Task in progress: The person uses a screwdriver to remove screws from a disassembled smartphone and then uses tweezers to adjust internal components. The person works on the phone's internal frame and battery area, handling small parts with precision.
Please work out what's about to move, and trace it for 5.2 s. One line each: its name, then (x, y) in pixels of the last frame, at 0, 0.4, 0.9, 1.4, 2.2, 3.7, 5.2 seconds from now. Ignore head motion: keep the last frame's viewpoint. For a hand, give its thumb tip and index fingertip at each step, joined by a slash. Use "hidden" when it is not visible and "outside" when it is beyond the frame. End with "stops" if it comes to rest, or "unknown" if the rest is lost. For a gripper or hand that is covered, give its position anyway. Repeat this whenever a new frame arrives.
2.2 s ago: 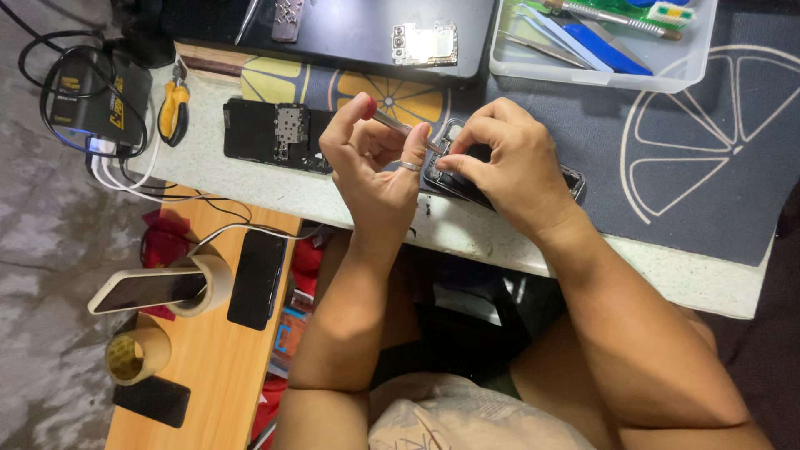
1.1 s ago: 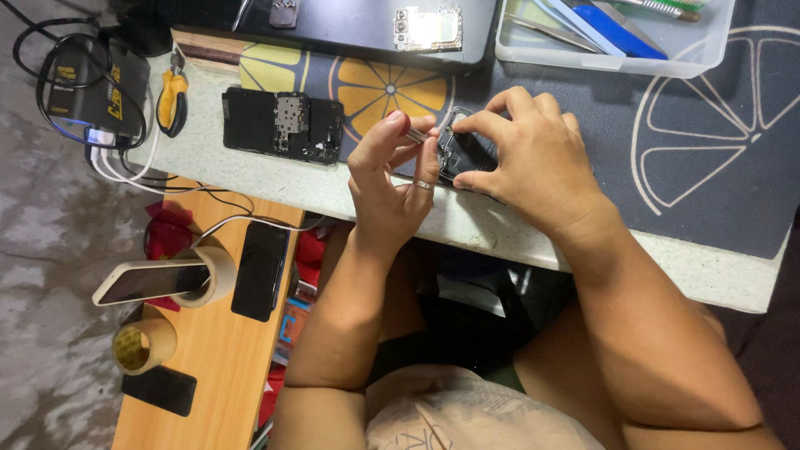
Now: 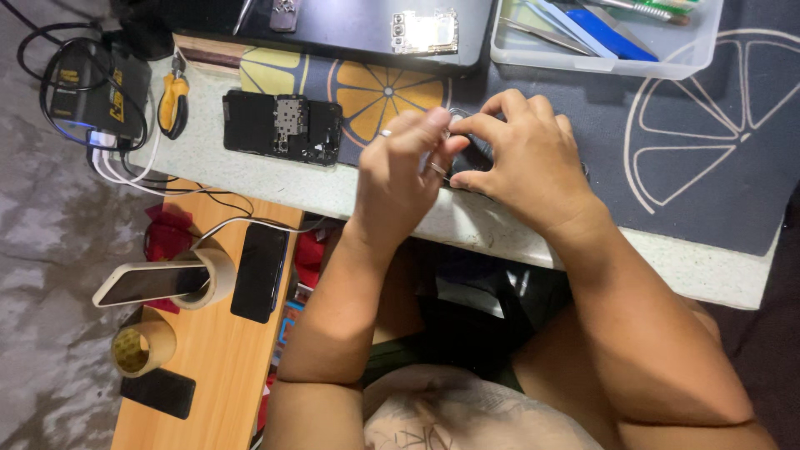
red-capped precision screwdriver: (442, 132) (446, 130) (434, 124) (440, 114) (444, 126) (442, 126) (424, 125)
left hand: (458, 133)/(441, 106) (457, 133)/(446, 108) (448, 116)/(427, 102) (449, 121)/(431, 97) (462, 129)/(440, 99) (461, 130)/(438, 101) (444, 136)/(403, 101)
right hand: (456, 186)/(459, 129) (456, 185)/(460, 127) (457, 185)/(455, 138) (457, 186)/(457, 131) (458, 187)/(458, 134) (460, 166)/(459, 128) (456, 166)/(457, 128)

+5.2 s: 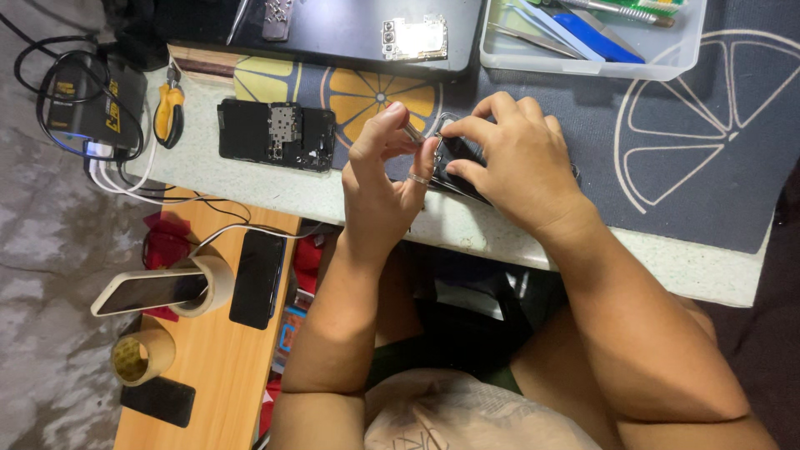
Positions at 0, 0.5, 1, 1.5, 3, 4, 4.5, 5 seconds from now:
red-capped precision screwdriver: (414, 132) (391, 131) (377, 132) (376, 131) (403, 137) (414, 142) (412, 142) (405, 138)
left hand: (434, 143)/(392, 110) (414, 140)/(356, 105) (405, 143)/(336, 107) (401, 143)/(336, 111) (423, 148)/(374, 116) (432, 150)/(397, 121) (431, 150)/(393, 121) (428, 150)/(375, 119)
right hand: (448, 171)/(448, 134) (437, 168)/(436, 154) (439, 154)/(443, 151) (445, 160)/(446, 158) (446, 168)/(448, 160) (448, 169)/(448, 159) (447, 168)/(447, 160) (441, 170)/(447, 159)

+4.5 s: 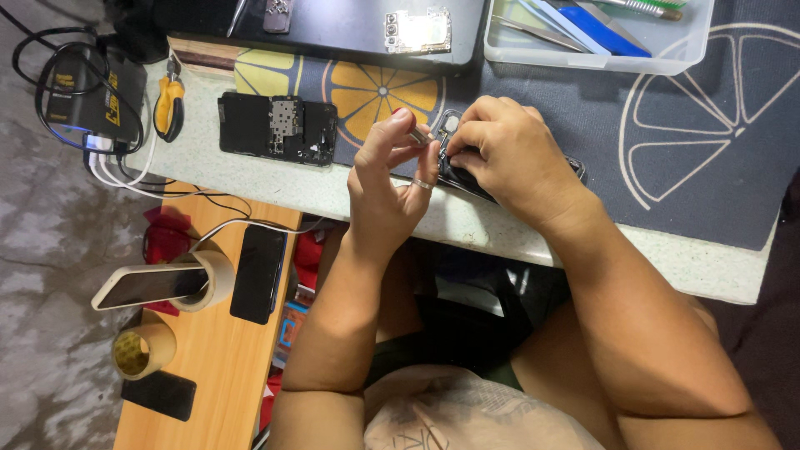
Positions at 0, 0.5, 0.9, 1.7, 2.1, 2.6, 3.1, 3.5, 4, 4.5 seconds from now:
red-capped precision screwdriver: (418, 135) (410, 131) (400, 127) (389, 135) (399, 117) (407, 119) (415, 123) (420, 122) stops
opened smartphone frame with exposed internals: (506, 162) (508, 164) (505, 164) (502, 160) (530, 147) stops
left hand: (436, 143)/(398, 113) (434, 143)/(380, 111) (424, 142)/(361, 105) (408, 149)/(352, 116) (417, 134)/(358, 98) (426, 136)/(370, 100) (430, 138)/(381, 107) (436, 138)/(389, 107) stops
right hand: (452, 162)/(452, 154) (446, 164)/(452, 153) (443, 155)/(454, 140) (446, 192)/(440, 109) (471, 177)/(464, 84) (471, 171)/(468, 67) stops

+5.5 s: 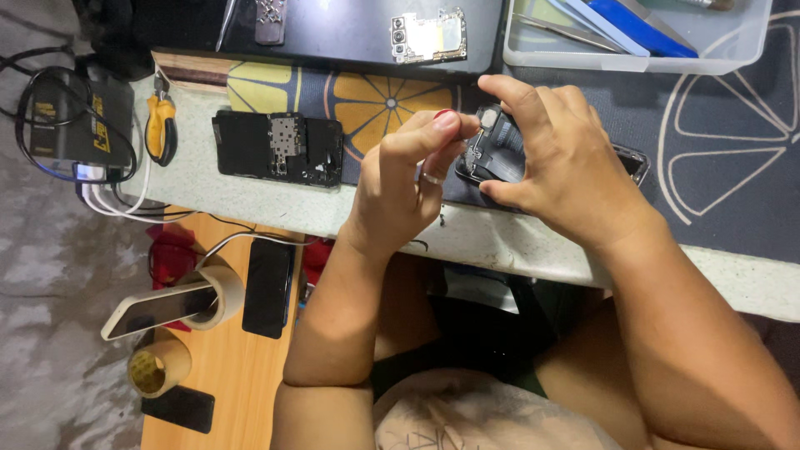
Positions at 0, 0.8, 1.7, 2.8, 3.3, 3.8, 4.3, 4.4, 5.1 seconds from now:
left hand: (462, 144)/(447, 120) (469, 134)/(445, 111) (474, 123)/(454, 98) (467, 137)/(453, 103) (479, 138)/(446, 103) (475, 132)/(440, 102) (464, 136)/(443, 105) (473, 138)/(443, 108) (458, 142)/(427, 109)
right hand: (485, 192)/(487, 80) (481, 189)/(485, 85) (470, 189)/(483, 110) (480, 172)/(486, 124) (480, 167)/(484, 132) (479, 168)/(481, 134) stops

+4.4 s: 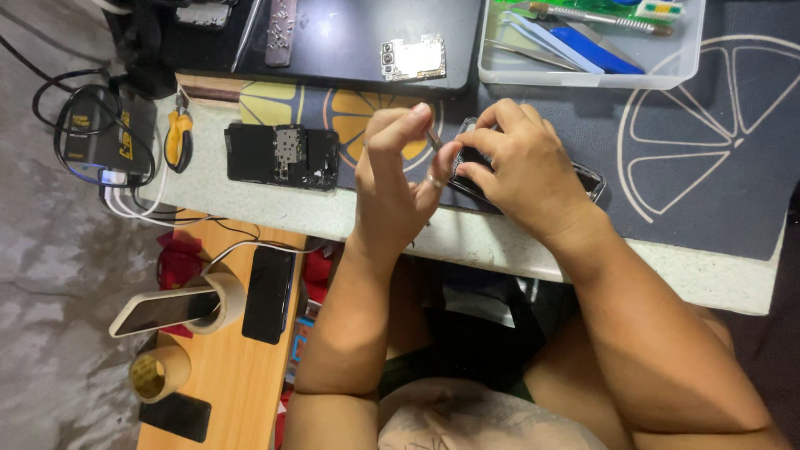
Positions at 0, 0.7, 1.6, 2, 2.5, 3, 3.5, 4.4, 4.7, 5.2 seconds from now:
red-capped precision screwdriver: (434, 140) (421, 142) (387, 139) (393, 142) (389, 138) (387, 140) (387, 120) stops
left hand: (448, 143)/(417, 114) (435, 146)/(405, 115) (385, 138)/(335, 117) (388, 141)/(339, 116) (386, 141)/(334, 118) (392, 159)/(336, 120) (185, 331)/(151, 350) (175, 307)/(147, 319) (208, 300)/(142, 319) (214, 296)/(137, 322)
right hand: (458, 170)/(460, 144) (456, 173)/(457, 144) (448, 167)/(452, 150) (453, 151)/(453, 138) (442, 165)/(444, 144) (436, 162)/(435, 151) (444, 147)/(439, 145) stops

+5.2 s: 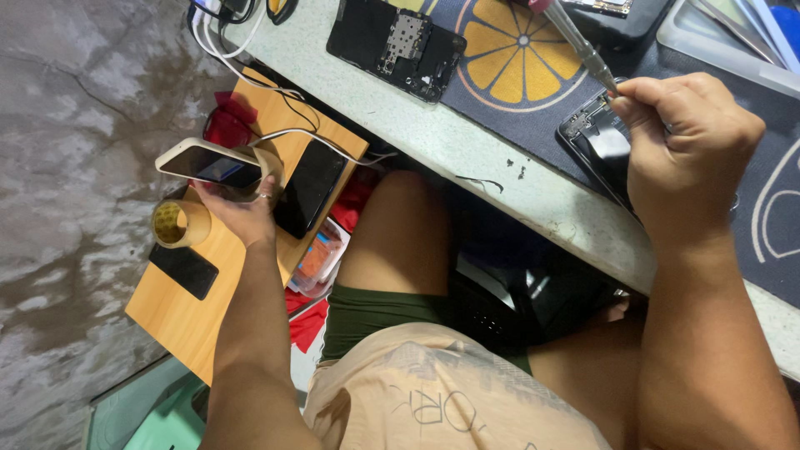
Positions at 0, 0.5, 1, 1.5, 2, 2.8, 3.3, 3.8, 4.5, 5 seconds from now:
red-capped precision screwdriver: (576, 41) (583, 39) (590, 39) (578, 47) (578, 47) (580, 76) (604, 90) (610, 92) stops
left hand: (271, 175)/(194, 172) (226, 169)/(204, 176) (243, 170)/(208, 173) (271, 166)/(192, 170) (288, 168)/(221, 167) (580, 71)/(551, 23) (596, 86)/(593, 29) (604, 90)/(621, 35) (610, 89)/(631, 38) (609, 91)/(629, 42)
right hand: (624, 105)/(625, 96) (632, 104)/(631, 95) (637, 102)/(634, 96) (629, 100)/(630, 97) (630, 101)/(634, 100) (607, 118)/(613, 92) (600, 158)/(640, 95) (595, 161)/(638, 93) stops

